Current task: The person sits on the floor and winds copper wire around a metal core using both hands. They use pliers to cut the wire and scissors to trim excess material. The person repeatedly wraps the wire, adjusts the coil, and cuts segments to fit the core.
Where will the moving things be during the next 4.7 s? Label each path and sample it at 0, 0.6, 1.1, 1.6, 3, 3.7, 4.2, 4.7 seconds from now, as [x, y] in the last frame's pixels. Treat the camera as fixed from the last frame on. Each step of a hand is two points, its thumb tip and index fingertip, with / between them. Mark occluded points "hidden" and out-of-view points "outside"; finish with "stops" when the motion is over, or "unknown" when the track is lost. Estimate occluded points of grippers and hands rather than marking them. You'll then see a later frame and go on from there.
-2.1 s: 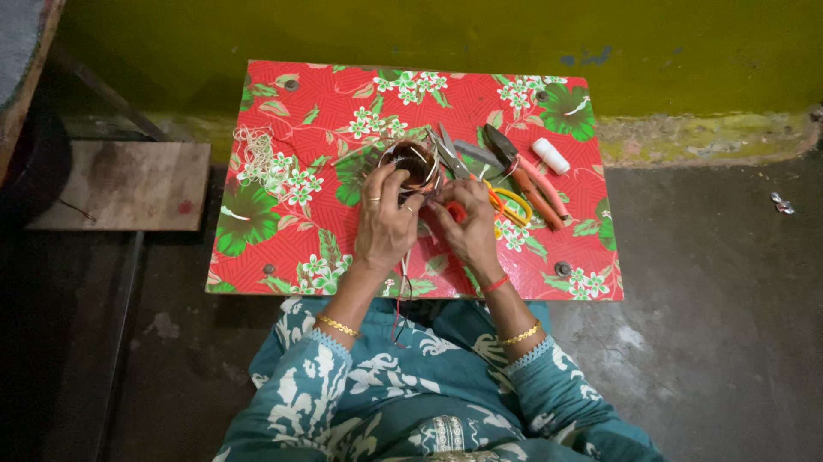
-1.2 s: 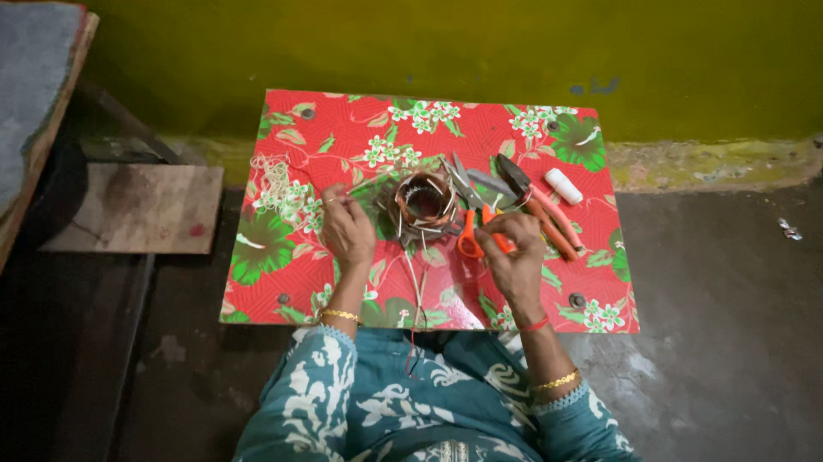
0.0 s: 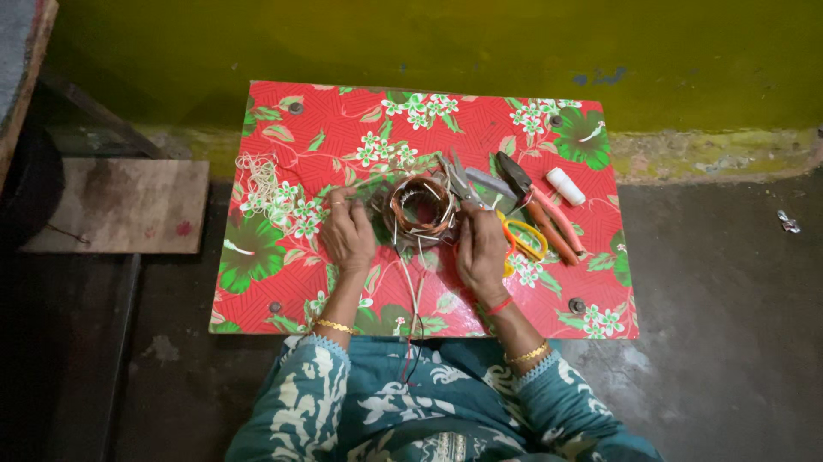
left hand: [354, 199]/[350, 191] [424, 202]/[428, 191] [427, 188]/[441, 185] [424, 198]/[430, 190] [431, 196]/[438, 185] [421, 194]/[425, 185] [420, 194]/[426, 187] [427, 196]/[428, 185]
right hand: [467, 220]/[465, 205] [464, 228]/[467, 203] [461, 230]/[458, 207] [464, 232]/[461, 212] [445, 202]/[452, 198] [444, 204]/[453, 203] [440, 201]/[444, 198] [443, 197]/[450, 194]

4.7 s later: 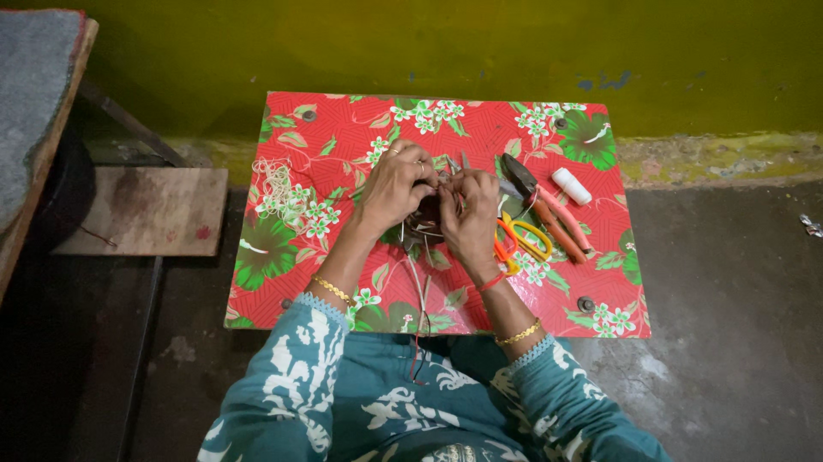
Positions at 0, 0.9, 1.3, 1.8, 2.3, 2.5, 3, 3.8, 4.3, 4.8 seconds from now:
left hand: [430, 191]/[430, 181] [433, 191]/[428, 183] [431, 192]/[428, 182] [431, 191]/[430, 180] [433, 189]/[429, 177] [431, 188]/[429, 173] [379, 204]/[379, 203] [389, 202]/[385, 208] stops
right hand: [444, 191]/[451, 189] [438, 204]/[445, 199] [443, 194]/[445, 185] [443, 183]/[448, 178] [449, 175]/[449, 172] [486, 166]/[479, 165] [481, 186]/[480, 182] [444, 187]/[453, 176] [442, 186]/[447, 181] [443, 182]/[449, 184]

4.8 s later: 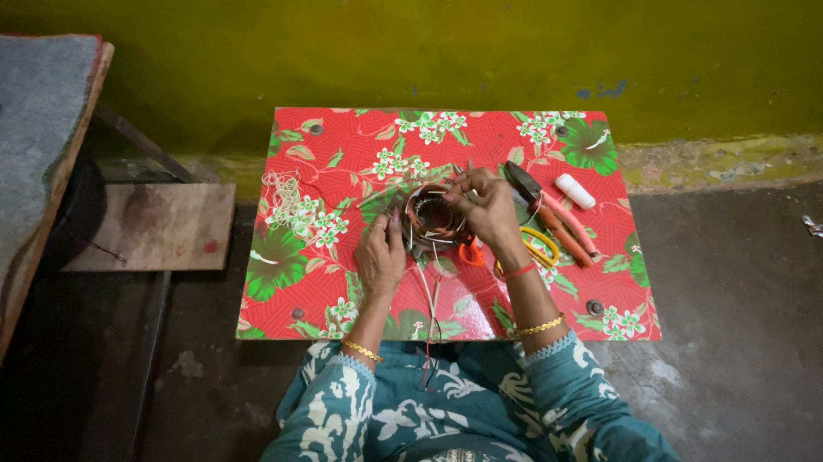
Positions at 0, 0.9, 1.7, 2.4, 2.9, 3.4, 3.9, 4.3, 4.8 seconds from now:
left hand: [395, 217]/[391, 222] [392, 217]/[390, 221] [460, 238]/[441, 222] [456, 232]/[449, 230] [462, 237]/[450, 229] [458, 234]/[452, 230] [465, 230]/[456, 228] [448, 187]/[448, 177] [457, 201]/[459, 195]
right hand: [448, 197]/[454, 198] [470, 197]/[469, 212] [465, 203]/[461, 206] [457, 207]/[465, 212] [467, 209]/[466, 217] [464, 207]/[459, 208] [469, 211]/[462, 211] stops

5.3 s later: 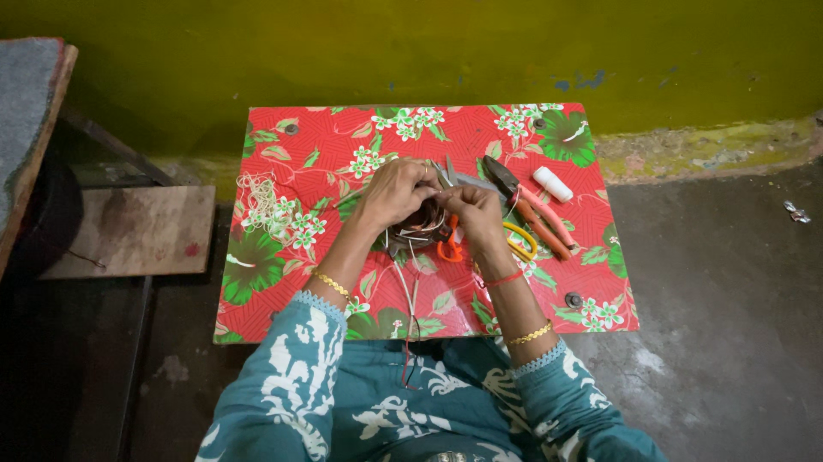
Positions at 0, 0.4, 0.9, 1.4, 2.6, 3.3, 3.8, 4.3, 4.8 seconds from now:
metal motor core with copper windings and lead wires: [413, 212] [414, 211] [414, 207] [410, 208] [408, 203] [411, 222] [404, 232] stops
left hand: [435, 191]/[433, 188] [433, 192]/[433, 189] [421, 185]/[421, 160] [361, 236]/[368, 224] [408, 302]/[361, 257] [331, 286]/[335, 236] [340, 248]/[336, 218] [411, 250]/[412, 245] [415, 254]/[417, 249]
right hand: [443, 198]/[439, 202] [442, 199]/[439, 200] [465, 194]/[453, 197] [448, 196]/[439, 192] [443, 202]/[440, 198] [446, 241]/[446, 238] [427, 265]/[427, 270] [429, 252]/[427, 241] [427, 255]/[426, 245]

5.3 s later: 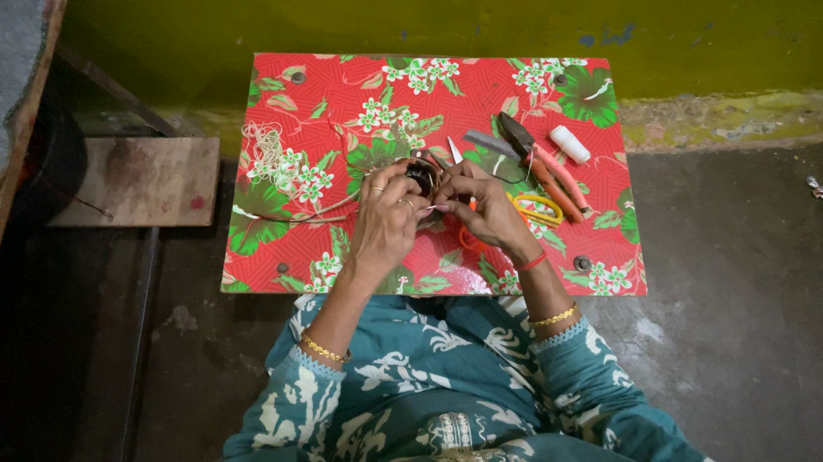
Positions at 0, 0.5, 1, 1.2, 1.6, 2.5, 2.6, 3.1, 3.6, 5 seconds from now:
left hand: [418, 207]/[426, 201] [411, 209]/[421, 204] [417, 212]/[423, 205] [420, 212]/[424, 200] [402, 220]/[389, 173] [400, 219]/[396, 191] [398, 219]/[396, 194] [401, 213]/[401, 200] [400, 212]/[400, 205] [407, 222]/[405, 208]
right hand: [441, 209]/[441, 203] [443, 207]/[443, 203] [439, 213]/[440, 204] [439, 214]/[439, 204] [421, 218]/[424, 199] [409, 214]/[412, 206] [415, 217]/[420, 207] [428, 210]/[428, 201] [426, 212]/[425, 198] [440, 214]/[444, 185]

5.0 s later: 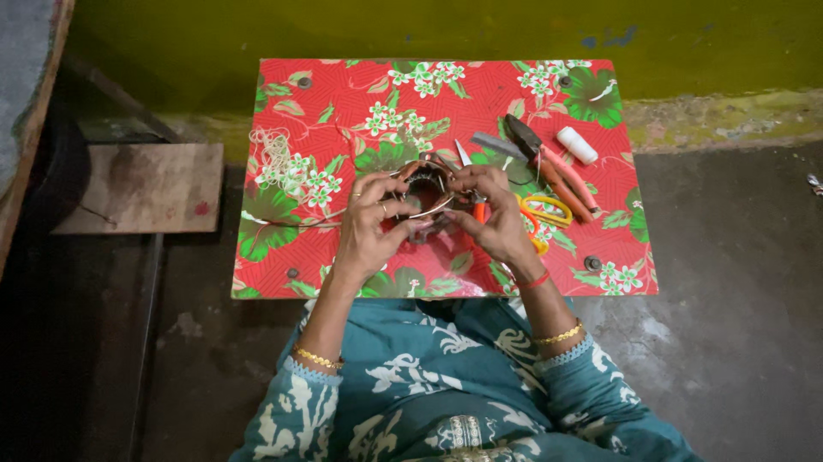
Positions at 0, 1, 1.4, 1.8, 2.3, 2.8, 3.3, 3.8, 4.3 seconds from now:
left hand: [418, 226]/[415, 212] [409, 223]/[409, 210] [408, 223]/[409, 211] [406, 225]/[410, 215] [406, 226]/[411, 215] [414, 231]/[414, 209] [359, 208]/[355, 211] [356, 215]/[366, 223] [363, 214]/[369, 218]
right hand: [450, 218]/[454, 188] [444, 217]/[451, 209] [452, 208]/[452, 211] [466, 200]/[466, 199] [458, 202]/[459, 197] [465, 195]/[469, 189] [504, 170]/[501, 174] [482, 182]/[483, 171] [473, 202]/[466, 172]

